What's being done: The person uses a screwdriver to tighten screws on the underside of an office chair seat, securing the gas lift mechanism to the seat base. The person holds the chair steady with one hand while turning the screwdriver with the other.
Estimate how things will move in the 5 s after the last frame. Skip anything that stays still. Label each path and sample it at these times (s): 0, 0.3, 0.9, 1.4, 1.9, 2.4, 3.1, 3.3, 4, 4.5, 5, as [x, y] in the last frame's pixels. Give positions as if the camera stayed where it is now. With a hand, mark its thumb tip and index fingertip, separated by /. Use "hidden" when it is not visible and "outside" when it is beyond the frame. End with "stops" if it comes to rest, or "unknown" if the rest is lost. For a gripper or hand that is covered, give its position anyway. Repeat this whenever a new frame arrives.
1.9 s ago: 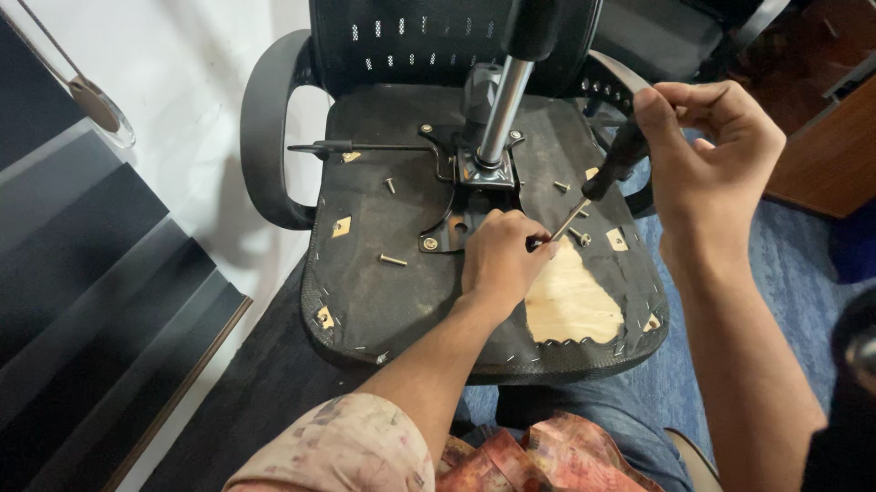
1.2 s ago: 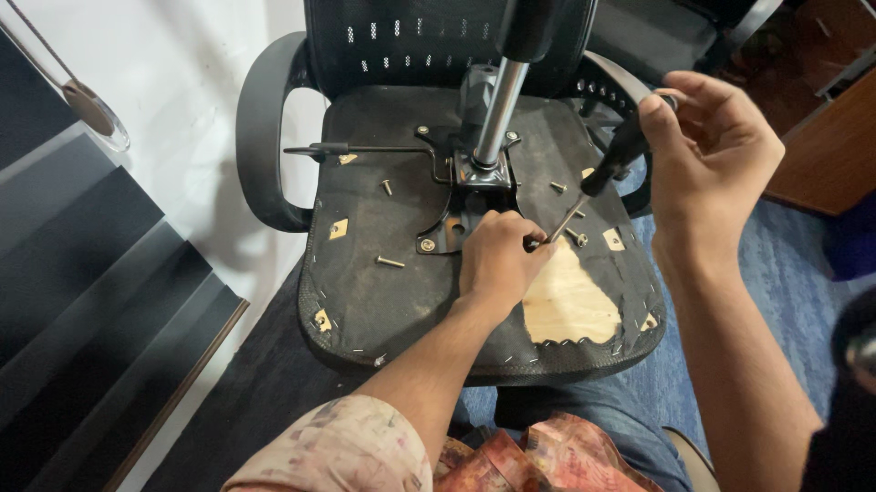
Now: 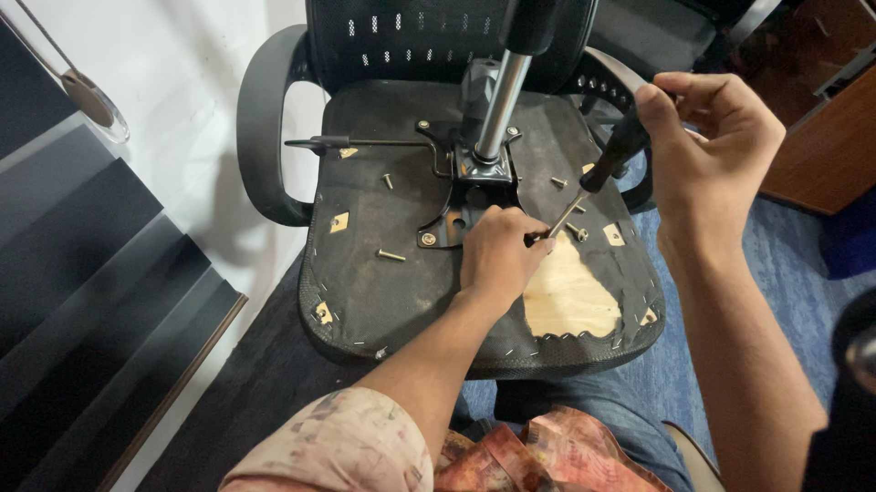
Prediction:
right hand: [647, 93]/[658, 90] [660, 79]/[666, 77] [663, 94]/[665, 91] [672, 93]/[676, 84] [672, 92]/[672, 73] [663, 97]/[675, 101] [667, 95]/[671, 90] [642, 89]/[658, 96] [638, 86]/[664, 92] [633, 90]/[654, 87] [643, 107]/[652, 104]

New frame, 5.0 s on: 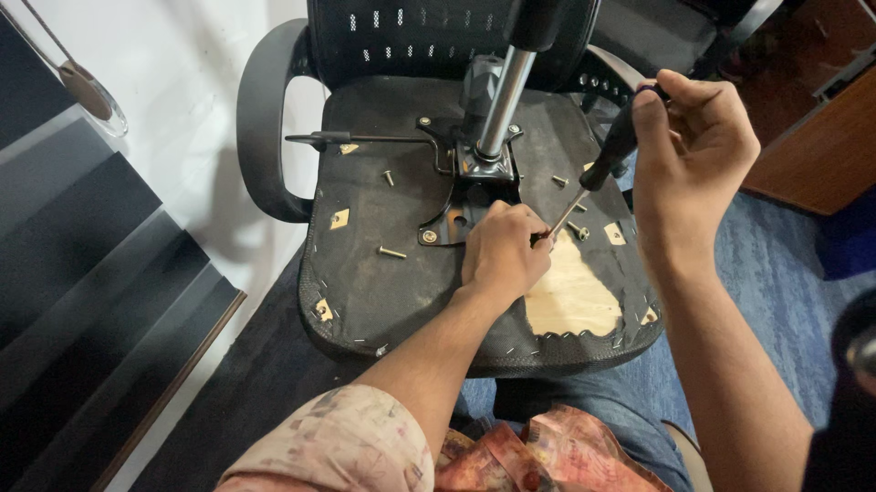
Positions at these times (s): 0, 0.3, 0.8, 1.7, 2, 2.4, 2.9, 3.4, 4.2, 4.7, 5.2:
right hand: [649, 105]/[658, 103] [652, 96]/[672, 105] [648, 105]/[674, 109] [643, 93]/[667, 95] [661, 95]/[665, 92] [673, 90]/[672, 88] [659, 109]/[671, 109] [642, 94]/[664, 98] [638, 93]/[655, 78] [656, 96]/[667, 101] [638, 92]/[667, 100]

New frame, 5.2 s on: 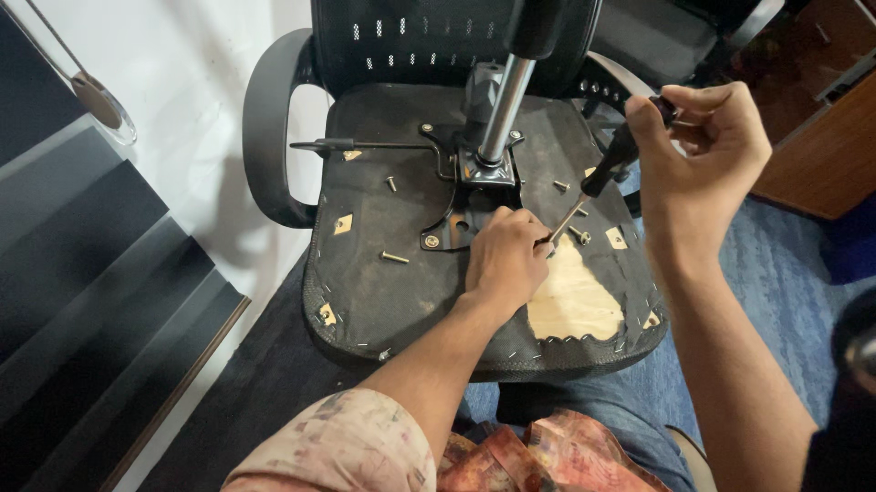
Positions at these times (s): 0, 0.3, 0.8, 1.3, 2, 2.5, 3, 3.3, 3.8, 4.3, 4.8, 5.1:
right hand: [636, 98]/[665, 105] [642, 111]/[654, 103] [639, 110]/[658, 108] [657, 115]/[669, 111] [648, 119]/[658, 111] [646, 102]/[662, 88] [647, 109]/[664, 111] [636, 103]/[668, 114] [637, 102]/[663, 116] [643, 99]/[667, 114] [643, 104]/[666, 116] [660, 113]/[672, 111]

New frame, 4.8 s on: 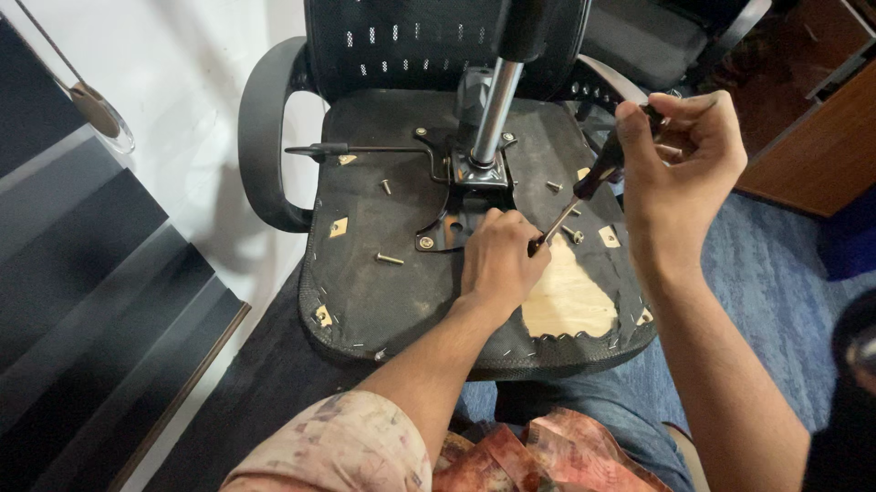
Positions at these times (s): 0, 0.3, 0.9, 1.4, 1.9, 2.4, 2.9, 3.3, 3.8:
right hand: [631, 104]/[653, 115] [647, 113]/[659, 110] [632, 98]/[646, 91] [637, 100]/[645, 107] [625, 99]/[647, 99] [643, 105]/[649, 108] [642, 113]/[643, 117] [629, 108]/[634, 120] [633, 108]/[643, 109]

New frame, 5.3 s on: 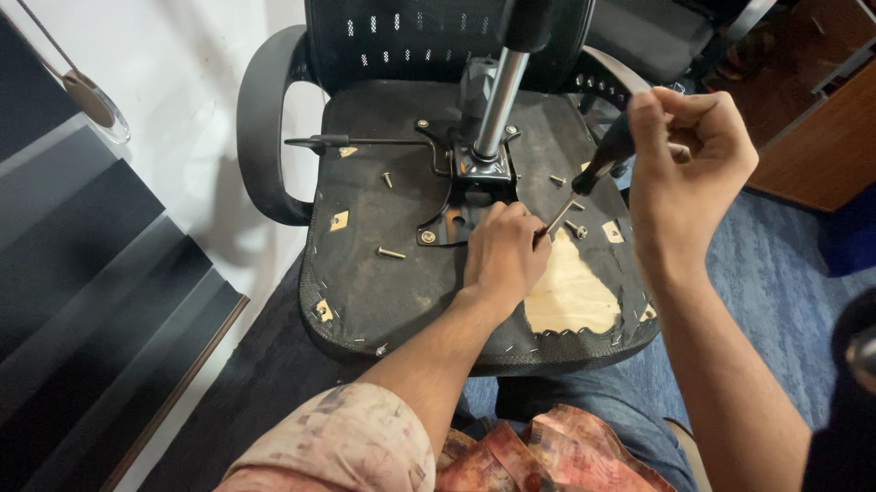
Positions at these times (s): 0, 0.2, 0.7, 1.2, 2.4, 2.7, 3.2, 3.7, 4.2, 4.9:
right hand: [645, 98]/[651, 113] [641, 105]/[644, 104] [643, 92]/[643, 89] [633, 94]/[647, 100] [635, 104]/[656, 111] [651, 103]/[655, 98] [649, 101]/[658, 106] [640, 100]/[656, 105] [652, 110]/[653, 113] [648, 94]/[653, 94]

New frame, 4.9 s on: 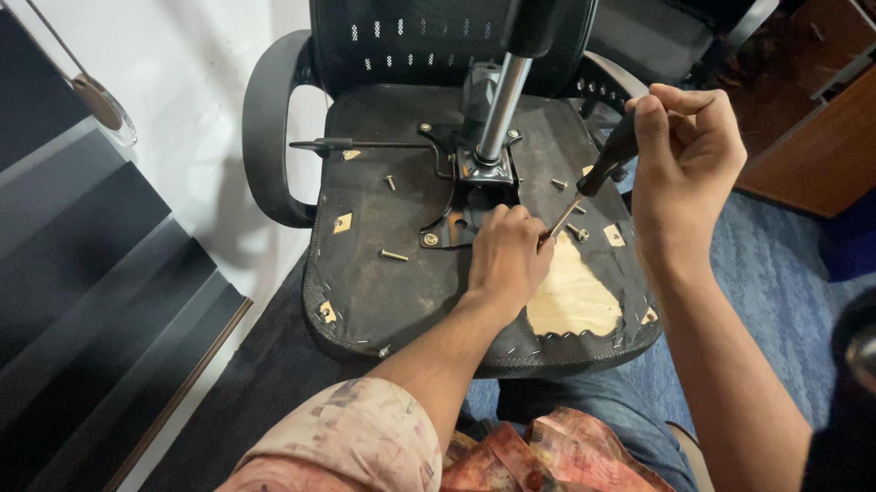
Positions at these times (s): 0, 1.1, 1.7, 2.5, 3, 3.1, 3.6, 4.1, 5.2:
right hand: [648, 100]/[653, 100] [648, 115]/[655, 114] [647, 106]/[652, 109] [619, 106]/[641, 114] [631, 106]/[632, 102] [634, 98]/[638, 94] [629, 96]/[634, 100] [638, 93]/[644, 98] [650, 102]/[648, 96]

